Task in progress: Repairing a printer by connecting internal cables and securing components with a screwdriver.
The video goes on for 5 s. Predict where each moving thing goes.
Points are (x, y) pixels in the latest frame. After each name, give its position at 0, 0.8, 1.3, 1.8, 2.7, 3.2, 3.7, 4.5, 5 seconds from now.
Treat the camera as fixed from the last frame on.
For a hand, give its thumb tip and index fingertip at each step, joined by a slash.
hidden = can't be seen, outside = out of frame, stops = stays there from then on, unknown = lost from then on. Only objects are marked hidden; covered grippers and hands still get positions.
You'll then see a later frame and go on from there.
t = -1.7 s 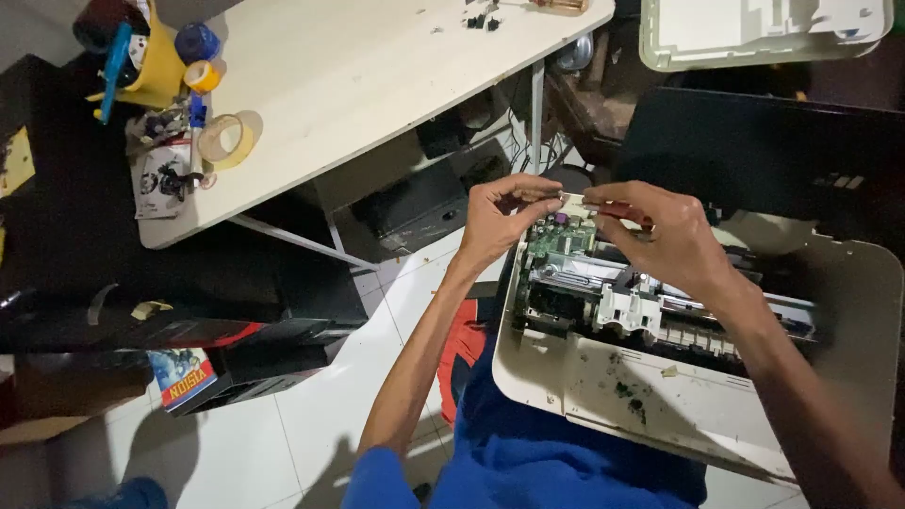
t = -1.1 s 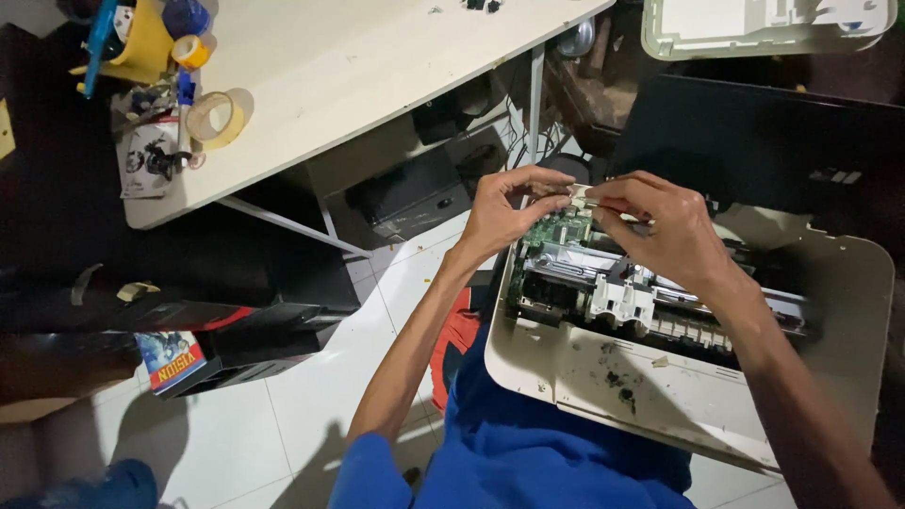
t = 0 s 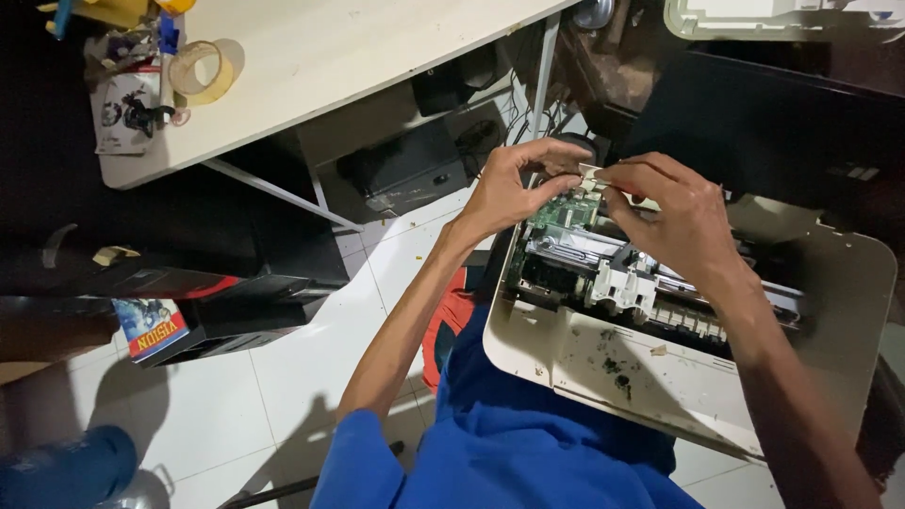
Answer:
left hand: (580, 180)/(589, 150) (577, 184)/(589, 154) (572, 186)/(585, 159) (565, 187)/(579, 160) (569, 187)/(577, 154) (422, 343)/(435, 313) (530, 493)/(528, 502) (561, 237)/(569, 240) (564, 229)/(567, 230)

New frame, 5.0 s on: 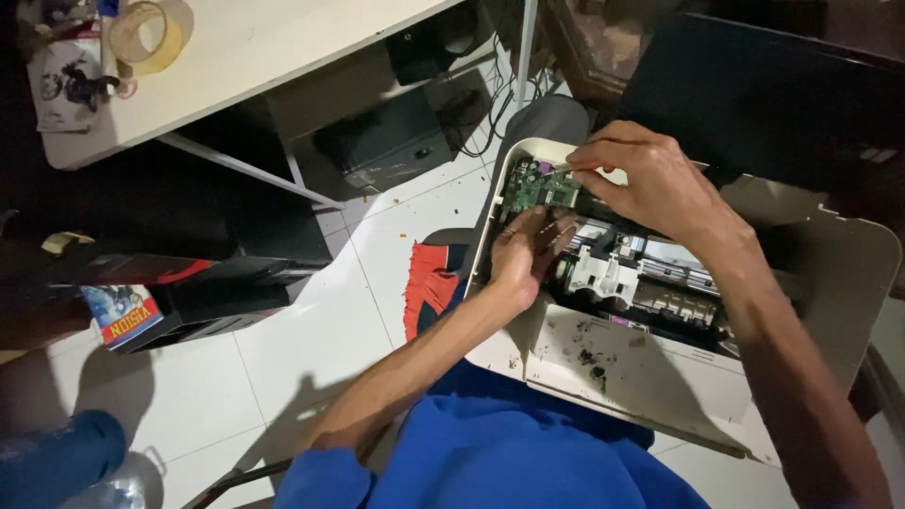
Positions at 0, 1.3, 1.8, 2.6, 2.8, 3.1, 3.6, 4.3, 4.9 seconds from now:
right hand: (578, 178)/(568, 163) (568, 190)/(567, 180) (565, 195)/(563, 186) (568, 189)/(570, 190) (565, 183)/(571, 187) (573, 180)/(570, 181) (564, 181)/(561, 173) (548, 184)/(573, 181) (555, 184)/(569, 174)

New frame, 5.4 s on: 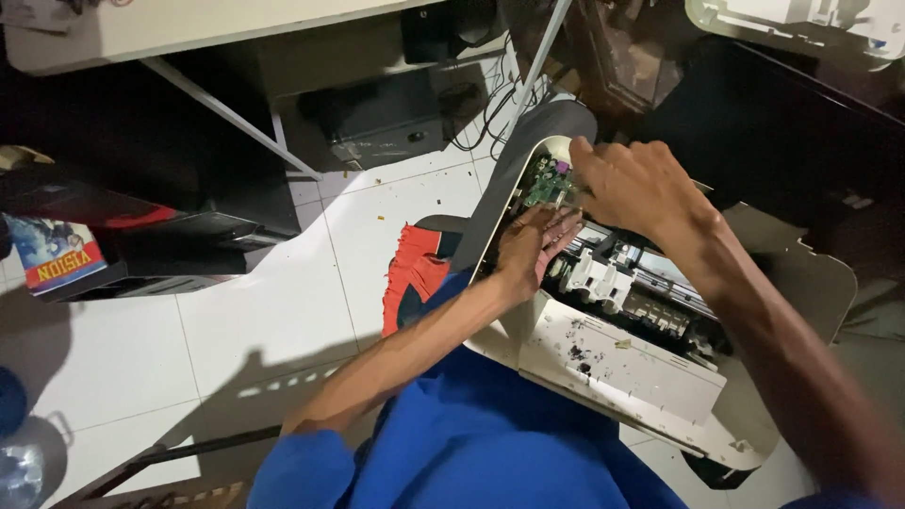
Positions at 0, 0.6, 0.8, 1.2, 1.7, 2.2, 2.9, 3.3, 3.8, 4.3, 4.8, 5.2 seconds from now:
left hand: (551, 212)/(559, 208) (551, 209)/(557, 207) (551, 207)/(558, 208) (552, 209)/(560, 208) (552, 210)/(561, 206) (556, 210)/(562, 208) (555, 210)/(559, 208) (553, 209)/(559, 209) (583, 233)/(583, 234) (584, 176)/(587, 168) (578, 187)/(576, 182) (577, 188)/(582, 180)
right hand: (581, 194)/(582, 162) (579, 181)/(593, 167) (571, 181)/(584, 163) (578, 182)/(585, 166) (579, 175)/(588, 169) (591, 186)/(598, 182) (607, 202)/(614, 189) (598, 200)/(599, 180) (603, 191)/(603, 177) (604, 197)/(601, 182) stops

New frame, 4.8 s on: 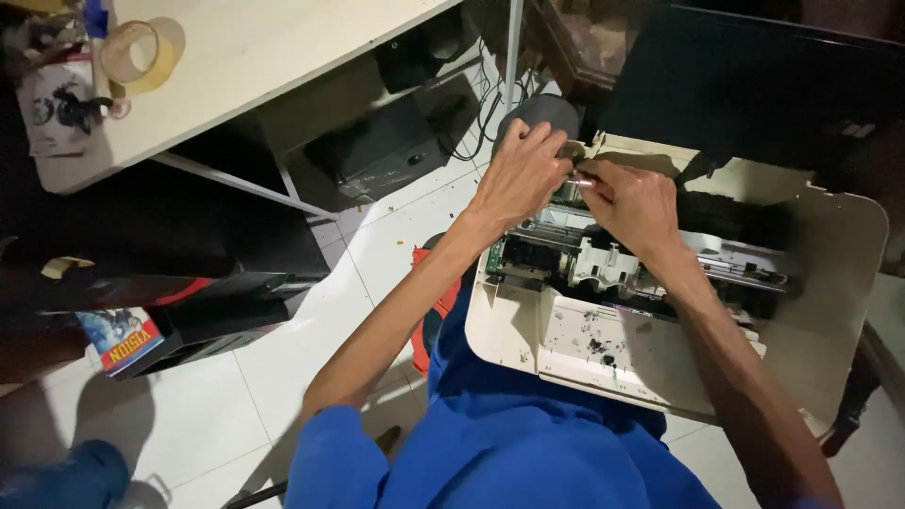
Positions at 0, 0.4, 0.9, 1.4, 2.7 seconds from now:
left hand: (561, 178)/(558, 174) (557, 180)/(560, 172) (553, 178)/(554, 171) (557, 176)/(563, 164) (481, 215)/(492, 188)

